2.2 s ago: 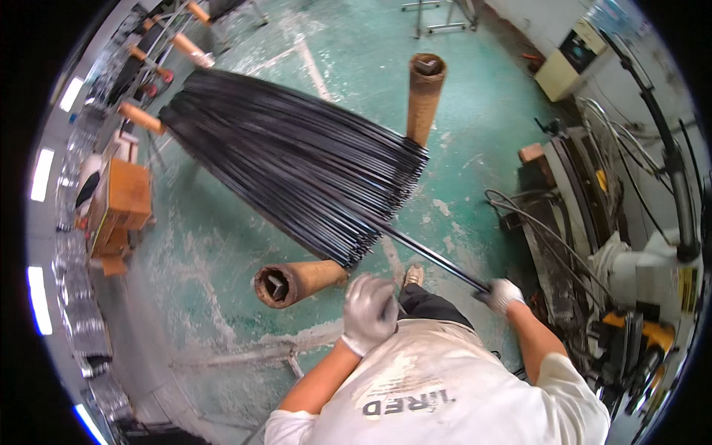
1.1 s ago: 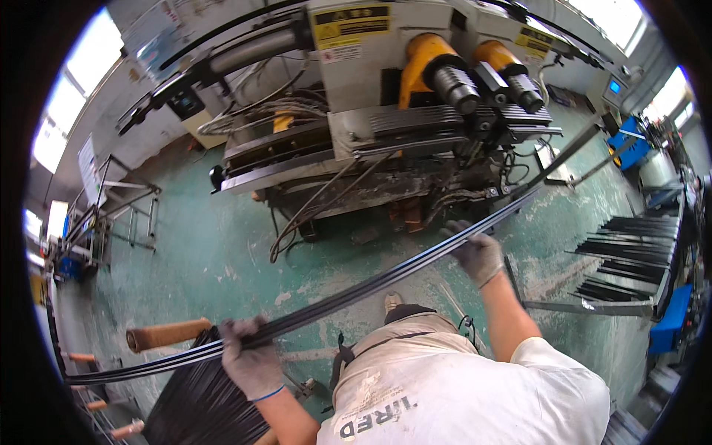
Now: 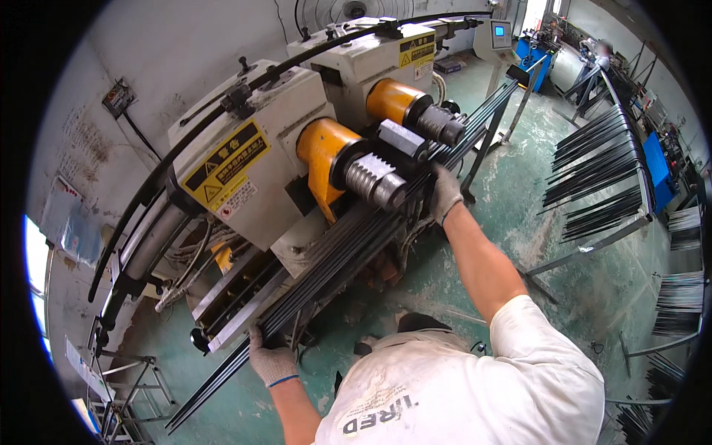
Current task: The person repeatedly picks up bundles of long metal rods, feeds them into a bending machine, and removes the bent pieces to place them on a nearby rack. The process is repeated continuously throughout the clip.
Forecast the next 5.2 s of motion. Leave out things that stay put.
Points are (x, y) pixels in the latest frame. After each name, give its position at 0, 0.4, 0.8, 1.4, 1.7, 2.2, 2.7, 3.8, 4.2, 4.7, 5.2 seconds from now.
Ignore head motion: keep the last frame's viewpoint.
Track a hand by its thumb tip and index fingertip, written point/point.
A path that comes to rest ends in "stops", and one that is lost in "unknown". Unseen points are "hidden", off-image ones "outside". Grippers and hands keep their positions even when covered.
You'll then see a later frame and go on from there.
bundle of black metal rods: (373, 236) (384, 224) (390, 213) (395, 201) (375, 215) (362, 219) (337, 241) (420, 212) (414, 213) (403, 193) (407, 179)
left hand: (249, 327)/(255, 319) (243, 313)/(248, 301) (232, 328)/(236, 317) (242, 322)/(246, 312) (258, 305)/(262, 294) (186, 384)/(187, 376) (177, 401)/(174, 388) (302, 336)/(296, 332) (298, 348)/(295, 342) (245, 345)/(254, 331) (189, 353)/(190, 330)
right hand: (431, 158)/(417, 160) (410, 172)/(404, 170) (418, 170)/(409, 171) (458, 228)/(451, 229) (440, 236)/(435, 236) (450, 277)/(447, 279) (431, 300)/(431, 301) (434, 253)/(439, 258) (424, 273)/(431, 278) (467, 279)/(472, 280) (480, 131)/(483, 129)

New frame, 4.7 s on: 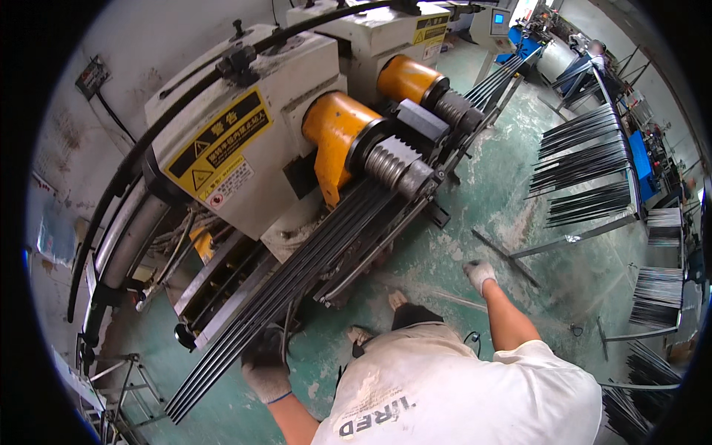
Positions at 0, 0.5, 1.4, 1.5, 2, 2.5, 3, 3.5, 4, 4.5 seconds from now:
bundle of black metal rods: (412, 178) (413, 164) (465, 139) (467, 138) (455, 147) (435, 150) (431, 153) (430, 152) (423, 154) (430, 154)
left hand: (245, 349)/(253, 332) (189, 370)/(184, 341) outside outside outside outside outside outside (228, 24)/outside outside
right hand: (464, 264)/(468, 265) (491, 120)/(493, 117) outside unknown

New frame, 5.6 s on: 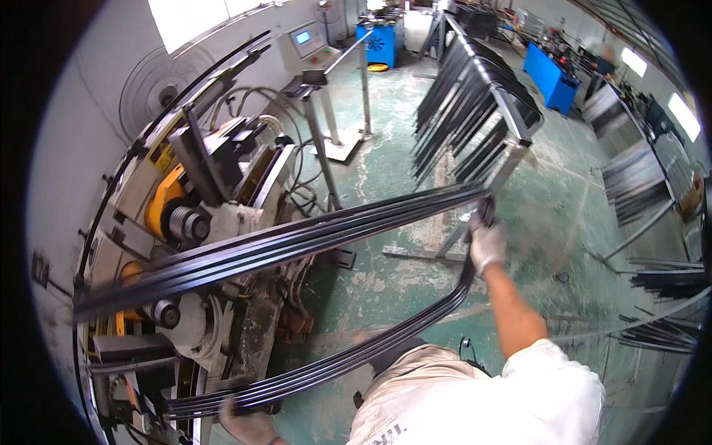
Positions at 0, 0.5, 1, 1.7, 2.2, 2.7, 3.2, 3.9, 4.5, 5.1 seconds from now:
bundle of black metal rods: (478, 250) (551, 144) (510, 116) hidden hidden hidden hidden hidden hidden hidden
left hand: (226, 396)/(228, 380) (390, 331)/(383, 322) (401, 354)/(390, 353) unknown
right hand: (473, 213)/(475, 220) (533, 124)/(536, 123) (518, 92)/(520, 81) (390, 335)/(384, 329) outside outside outside outside outside (330, 303)/(326, 301)

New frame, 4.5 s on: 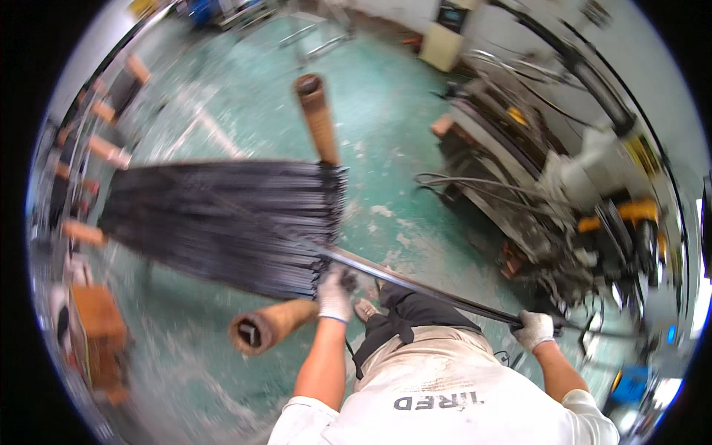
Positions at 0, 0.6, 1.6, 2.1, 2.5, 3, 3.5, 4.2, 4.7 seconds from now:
bundle of black metal rods: (334, 254) (522, 305) (616, 245) (620, 241) (612, 251) (615, 258) (609, 263) (615, 235) (611, 227)
left hand: (335, 267)/(344, 269) (402, 213)/(408, 210) (562, 119)/(567, 122) (555, 141)/(556, 146) (574, 158)/(576, 163) (568, 148)/(567, 153) (564, 146)/(566, 150) (533, 114)/(537, 118) (485, 73)/(482, 67)
right hand: (511, 328)/(521, 324) (590, 343)/(590, 340) (630, 292)/(628, 290) (639, 277)/(637, 270) (624, 269)/(621, 267) (624, 272)/(622, 268) (609, 300)/(603, 301) (565, 298)/(561, 299) (536, 307)/(532, 312)

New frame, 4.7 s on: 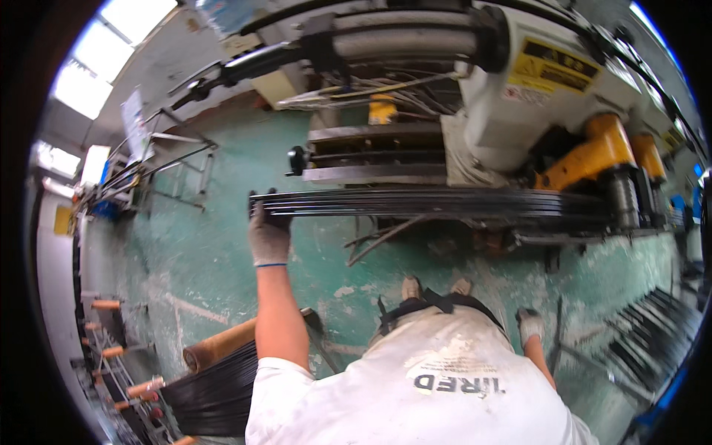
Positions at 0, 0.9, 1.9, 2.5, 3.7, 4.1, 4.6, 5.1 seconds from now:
bundle of black metal rods: (556, 206) (579, 238) (597, 214) (639, 221) (678, 237) (672, 234) stops
left hand: (255, 204)/(253, 190) (367, 253)/(375, 239) (397, 212)/(414, 203) (437, 172)/(444, 149) unknown
right hand: (521, 311)/(521, 314) (539, 269)/(536, 272) (579, 298)/(578, 301) (662, 207)/(670, 206) unknown

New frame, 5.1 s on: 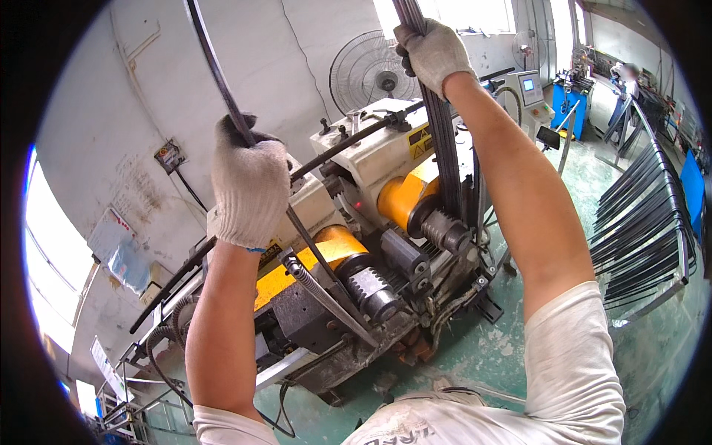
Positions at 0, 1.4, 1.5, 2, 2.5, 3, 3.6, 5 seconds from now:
bundle of black metal rods: (412, 276) (417, 275) (410, 279) (480, 316) (671, 329) (692, 271) hidden hidden
left hand: (267, 142)/(257, 125) (276, 209)/(251, 188) (270, 216)/(246, 197) (255, 300)/(257, 285) (447, 413)/(456, 407) (558, 362)/(551, 348) outside/(492, 441) unknown
right hand: (397, 29)/(399, 42) (420, 263)/(419, 251) (416, 271)/(411, 258) (468, 291)/(464, 290) (676, 298)/(677, 302) (687, 247)/(687, 248) (626, 318)/(628, 311) outside

